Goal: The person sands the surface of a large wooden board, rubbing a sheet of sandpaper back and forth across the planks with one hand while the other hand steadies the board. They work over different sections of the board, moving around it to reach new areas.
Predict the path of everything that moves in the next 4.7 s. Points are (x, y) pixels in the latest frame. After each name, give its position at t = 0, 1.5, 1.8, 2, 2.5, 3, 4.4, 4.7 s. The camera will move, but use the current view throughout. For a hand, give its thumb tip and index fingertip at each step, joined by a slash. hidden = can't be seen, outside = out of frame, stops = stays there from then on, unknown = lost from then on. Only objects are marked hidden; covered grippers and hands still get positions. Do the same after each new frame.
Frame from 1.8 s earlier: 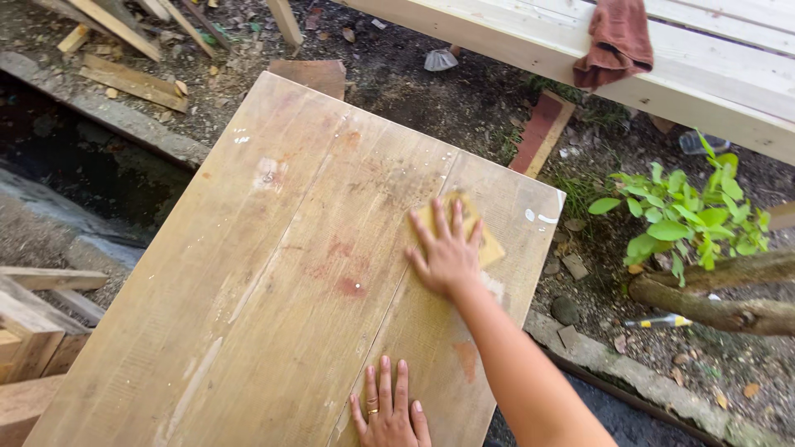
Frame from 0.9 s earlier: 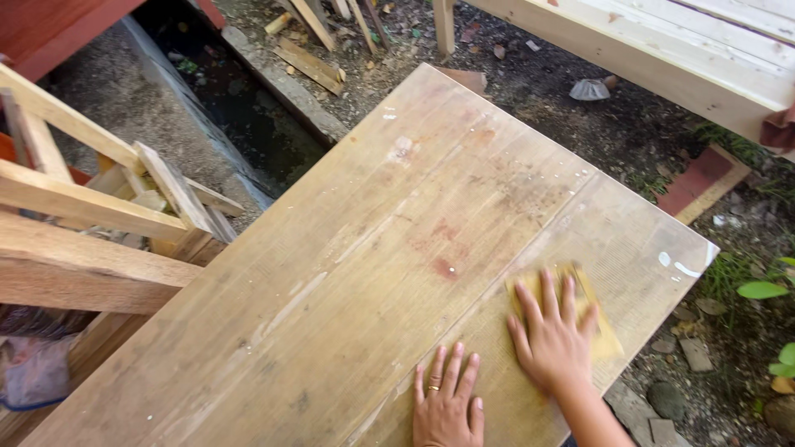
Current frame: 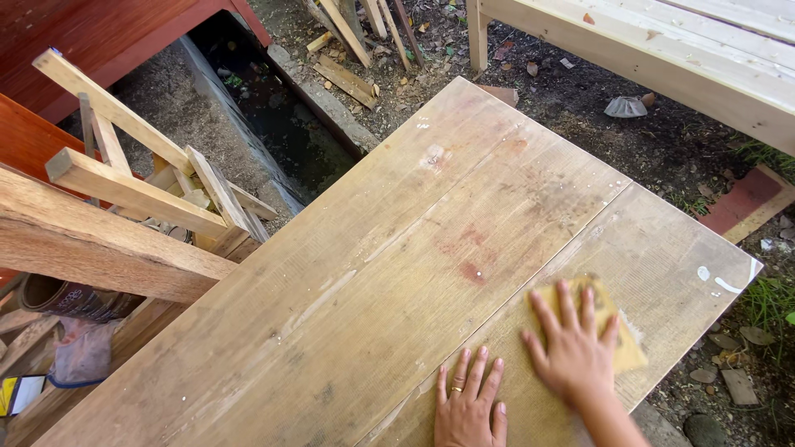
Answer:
yellow sandpaper sheet: (586, 327) (649, 340) (689, 306) (719, 271) (712, 353) (710, 340) (718, 340) (719, 323)
left hand: (503, 406)/(496, 358) (526, 383)/(524, 344) (584, 365)/(577, 313) (590, 367)/(578, 318) stops
right hand: (524, 327)/(534, 285) (580, 331)/(599, 293) (616, 287)/(646, 253) (655, 242)/(687, 216) (642, 331)/(702, 302) (637, 318)/(688, 290) (648, 320)/(687, 291) (652, 302)/(692, 277)

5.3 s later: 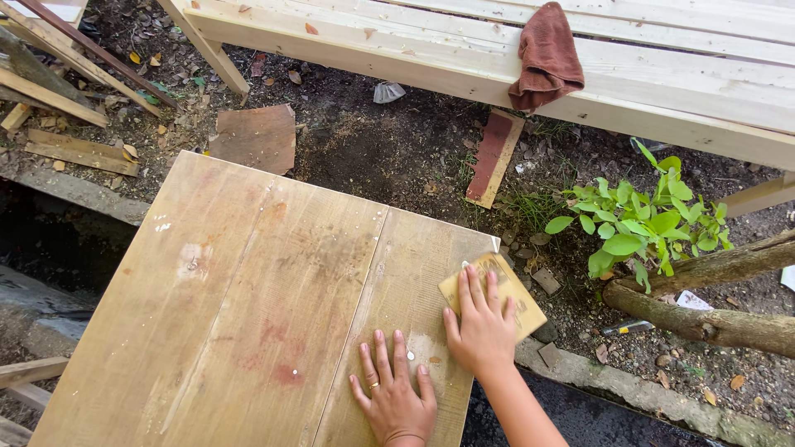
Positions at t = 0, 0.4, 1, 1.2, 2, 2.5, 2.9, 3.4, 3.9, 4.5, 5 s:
yellow sandpaper sheet: (492, 302) (488, 275) (480, 278) (483, 288) (472, 260) (471, 274) (474, 260) (440, 286) (413, 301) outside (289, 446)
left hand: (420, 368)/(394, 332) (420, 368)/(394, 332) (420, 369)/(393, 334) (420, 370)/(392, 334) (417, 370)/(391, 334) (418, 371)/(392, 336) (419, 371)/(390, 335) (421, 364)/(395, 330) (421, 350)/(391, 316) outside (316, 425)/(274, 407)
right hand: (447, 307)/(466, 269) (447, 282)/(468, 248) (467, 282)/(480, 254) (488, 271)/(499, 251) (493, 231)/(494, 243) (496, 248)/(491, 257) (493, 236)/(500, 245) (426, 258)/(446, 225) (387, 276)/(398, 235) outside (375, 337)/(380, 296)

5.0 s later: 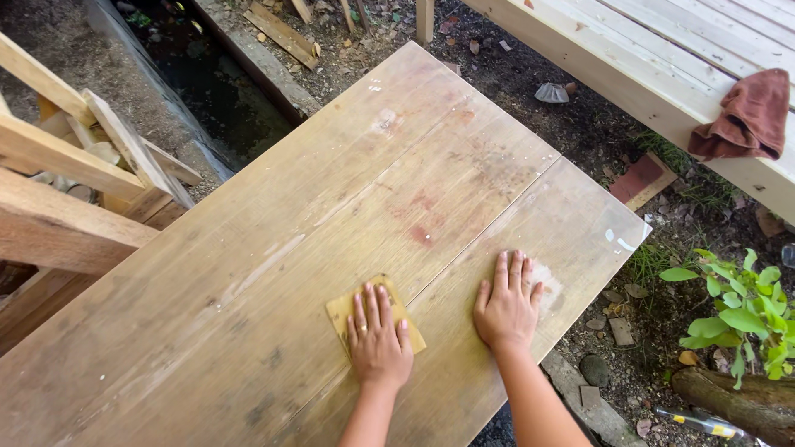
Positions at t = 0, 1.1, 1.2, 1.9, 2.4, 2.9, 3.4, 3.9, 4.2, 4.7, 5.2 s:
yellow sandpaper sheet: (375, 323) (442, 255) (440, 254) (459, 250) (497, 186) (398, 328) (433, 230) (385, 321) (398, 299) (376, 328) (329, 316)
left hand: (402, 321)/(377, 287) (468, 263)/(478, 230) (463, 264)/(476, 233) (487, 262)/(495, 228) (526, 188)/(535, 162) (428, 340)/(427, 302) (466, 235)/(455, 203) (427, 325)/(413, 289) (434, 302)/(419, 265) (396, 303)/(377, 275) (346, 287)/(319, 262)
right hand: (486, 279)/(507, 249) (481, 307)/(502, 273) (480, 308)/(500, 274) (478, 310)/(500, 275) (479, 313)/(501, 278) (477, 312)/(499, 276) (476, 301)/(497, 271) (473, 307)/(492, 278) (475, 301)/(496, 272) stops

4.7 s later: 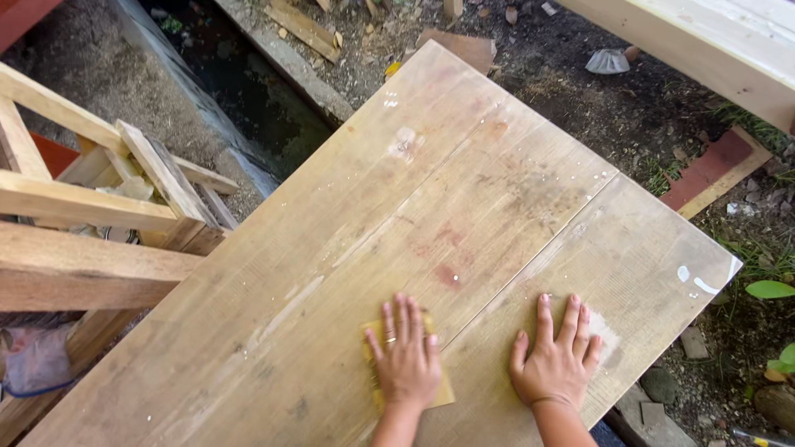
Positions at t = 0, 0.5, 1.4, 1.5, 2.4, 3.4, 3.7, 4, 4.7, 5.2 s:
yellow sandpaper sheet: (407, 360) (359, 345) (351, 355) (326, 391) (269, 358) (307, 328) (280, 231) (314, 344) (332, 238) (351, 290)
left hand: (429, 333)/(406, 300) (374, 313)/(346, 287) (358, 334)/(350, 315) (333, 365)/(328, 353) (296, 352)/(272, 328) (332, 326)/(310, 299) (301, 224)/(282, 202) (342, 342)/(316, 313) (354, 235)/(341, 209) (376, 294)/(367, 263)
right hand: (522, 334)/(546, 296) (521, 334)/(544, 296) (536, 318)/(559, 279) (537, 311)/(559, 273) (381, 331)/(385, 293) (387, 347)/(391, 307) (389, 347)/(393, 306) (386, 351)/(391, 310) (384, 356)/(390, 316) (385, 361)/(402, 317)

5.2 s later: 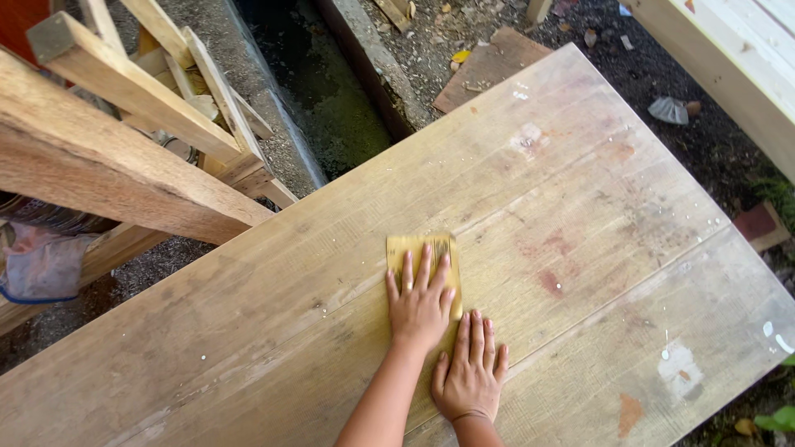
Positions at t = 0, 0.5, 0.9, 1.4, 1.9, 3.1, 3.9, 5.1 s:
yellow sandpaper sheet: (424, 278) (412, 263) (378, 328) (411, 194) (431, 294) (461, 342) (508, 242) (486, 302)
left hand: (450, 288)/(443, 255) (440, 273)/(429, 242) (409, 338)/(397, 304) (443, 201)/(434, 170) (462, 320)/(462, 284) (498, 365)/(498, 325) (543, 258)/(542, 223) (351, 396)/(332, 360)
right hand: (443, 355)/(469, 316) (447, 358)/(472, 318) (442, 360)/(467, 321) (442, 362)/(467, 321) (507, 347)/(541, 320) (540, 372)/(569, 345) (547, 368)/(580, 341) (565, 326)/(591, 299)

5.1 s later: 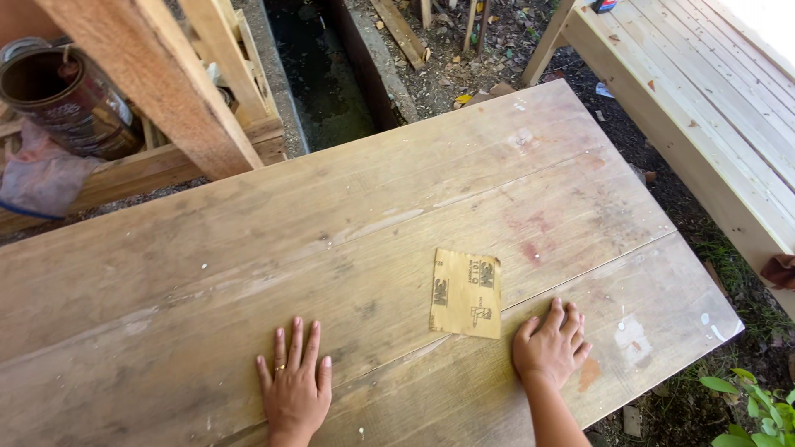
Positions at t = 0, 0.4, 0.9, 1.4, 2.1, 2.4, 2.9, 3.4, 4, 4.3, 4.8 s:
yellow sandpaper sheet: (466, 293) (472, 292) (478, 296) (479, 298) (456, 328) (456, 326) (455, 327) (454, 333) (450, 347) (446, 330) (442, 343)
left hand: (330, 353)/(317, 316) (331, 358)/(316, 315) (336, 357)/(318, 319) (336, 367)/(324, 329) stops
right hand: (534, 319)/(559, 299) (467, 286)/(493, 257) (448, 284)/(467, 253) (446, 285)/(465, 255) (419, 320)/(440, 285) (419, 321)/(439, 284) (417, 321)/(439, 285) (414, 325)/(435, 288) (411, 343)/(431, 305) (412, 327)/(433, 293) (403, 339)/(424, 300)

